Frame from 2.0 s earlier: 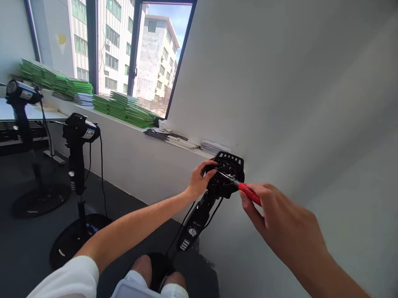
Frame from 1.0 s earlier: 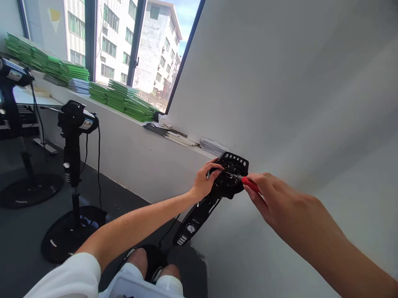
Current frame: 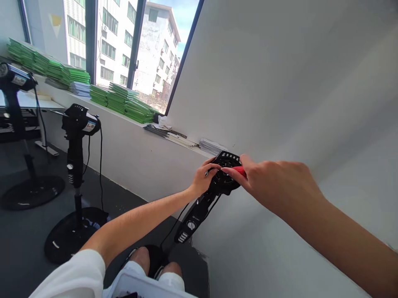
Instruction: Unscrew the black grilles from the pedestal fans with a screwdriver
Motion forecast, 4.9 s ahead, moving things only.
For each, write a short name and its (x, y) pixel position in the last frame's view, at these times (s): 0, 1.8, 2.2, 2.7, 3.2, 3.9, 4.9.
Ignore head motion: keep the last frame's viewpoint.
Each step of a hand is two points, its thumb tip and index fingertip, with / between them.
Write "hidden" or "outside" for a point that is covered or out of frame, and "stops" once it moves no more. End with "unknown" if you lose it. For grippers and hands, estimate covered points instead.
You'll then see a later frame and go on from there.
red-handled screwdriver: (238, 171) (232, 160) (235, 162) (233, 162) (232, 161) (236, 164) (237, 165)
left hand: (216, 169)/(222, 169) (213, 168)/(219, 167) (216, 167)/(220, 166) (213, 167)/(219, 167) (212, 167)/(218, 166) (214, 167)/(219, 163) (216, 171)/(218, 159)
right hand: (230, 167)/(248, 173) (219, 158)/(232, 159) (231, 164)/(241, 164) (228, 162)/(239, 163) (231, 166)/(237, 161) (234, 167)/(240, 164) (231, 164)/(241, 167)

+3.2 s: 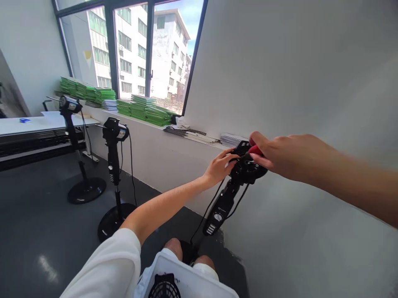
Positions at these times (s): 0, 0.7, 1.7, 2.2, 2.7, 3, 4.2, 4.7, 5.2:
left hand: (235, 161)/(242, 159) (237, 161)/(242, 156) (240, 164)/(241, 152) (237, 161)/(242, 160) (244, 174)/(239, 147) (243, 171)/(240, 148) (242, 150)/(245, 142) stops

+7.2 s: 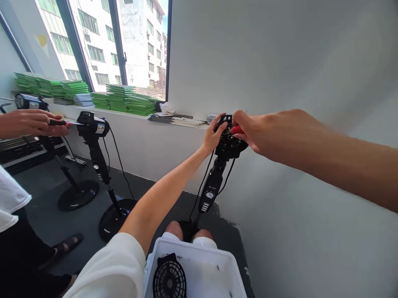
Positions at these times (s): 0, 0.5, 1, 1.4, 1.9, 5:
red-handled screwdriver: (236, 130) (235, 124) (245, 196) (254, 258) outside hidden
small dark screw: (218, 267) (218, 267) (218, 267) (218, 267) (220, 297) hidden
left hand: (226, 123)/(227, 114) (226, 125)/(229, 117) (225, 123)/(229, 116) (199, 218)/(205, 216) outside (245, 133)/(241, 133)
right hand: (235, 135)/(242, 129) (221, 124)/(240, 120) unknown

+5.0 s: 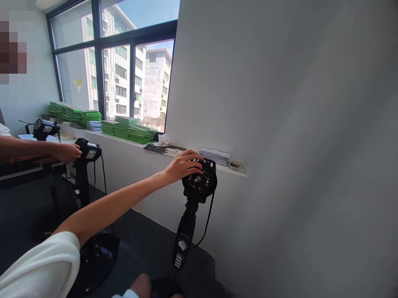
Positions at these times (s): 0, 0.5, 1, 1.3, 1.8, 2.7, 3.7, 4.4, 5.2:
red-handled screwdriver: hidden hidden hidden (224, 177) (212, 164) (197, 153) (200, 158) (198, 160) (203, 157)
left hand: (203, 172)/(202, 171) (203, 171)/(201, 172) (201, 168)/(203, 169) (201, 168)/(203, 168) (201, 167)/(205, 167) (201, 162)/(206, 162) (193, 165)/(203, 163) (200, 164)/(204, 161) (192, 158)/(202, 159)

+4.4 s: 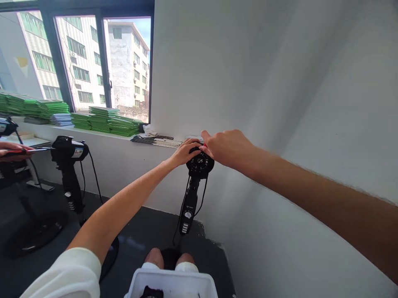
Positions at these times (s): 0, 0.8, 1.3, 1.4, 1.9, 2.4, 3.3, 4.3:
left hand: (199, 149)/(202, 146) (193, 145)/(201, 145) stops
right hand: (203, 147)/(207, 142) (206, 144)/(212, 141) (204, 142)/(215, 144) (203, 145)/(211, 143) (201, 142)/(211, 142) (200, 141)/(210, 141) (200, 146)/(208, 143) (199, 142)/(211, 141)

